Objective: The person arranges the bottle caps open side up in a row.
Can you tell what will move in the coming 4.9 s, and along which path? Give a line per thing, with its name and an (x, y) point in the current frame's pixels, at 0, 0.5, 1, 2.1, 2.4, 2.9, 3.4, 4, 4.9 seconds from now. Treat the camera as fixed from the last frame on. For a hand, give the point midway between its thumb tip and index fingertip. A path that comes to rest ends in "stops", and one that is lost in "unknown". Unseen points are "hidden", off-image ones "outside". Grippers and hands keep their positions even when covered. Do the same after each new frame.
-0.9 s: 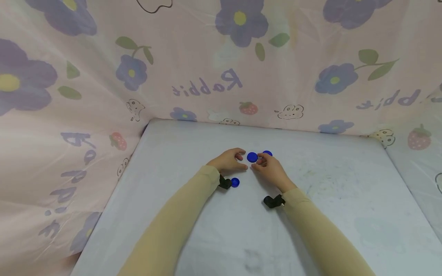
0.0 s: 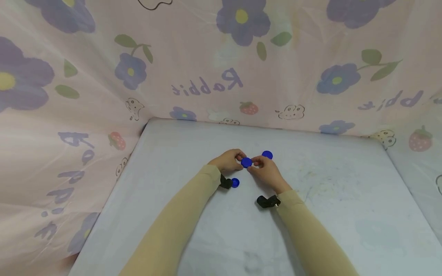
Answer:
large blue bottle cap: (247, 163) (247, 162) (247, 163) (245, 165) (245, 165) (245, 165) (246, 165) (246, 167) (246, 182)
left hand: (246, 164) (247, 164) (247, 165) (245, 167) (244, 165) (244, 164) (246, 162) (246, 169) (246, 184)
right hand: (252, 165) (252, 164) (252, 163) (251, 166) (252, 167) (253, 167) (252, 165) (251, 169) (250, 184)

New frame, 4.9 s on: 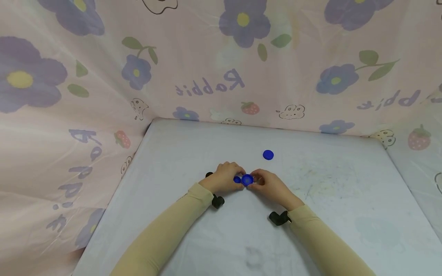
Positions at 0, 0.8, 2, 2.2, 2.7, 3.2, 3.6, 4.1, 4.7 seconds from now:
left hand: (247, 182) (245, 183) (256, 164) (261, 157) (267, 156) (263, 157) stops
right hand: (251, 182) (251, 184) (266, 173) (272, 165) (277, 155) (273, 157) (270, 160) (269, 161) (267, 158)

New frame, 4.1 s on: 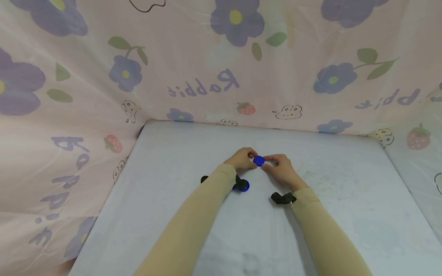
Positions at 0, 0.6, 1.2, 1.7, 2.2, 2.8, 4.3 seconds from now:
large blue bottle cap: (259, 160) (257, 158) (250, 166) (249, 166) (250, 164) (248, 165) (252, 177)
left hand: (259, 162) (258, 159) (250, 166) (249, 166) (249, 164) (248, 164) (253, 177)
right hand: (266, 163) (263, 160) (255, 167) (256, 167) (257, 165) (256, 166) (257, 178)

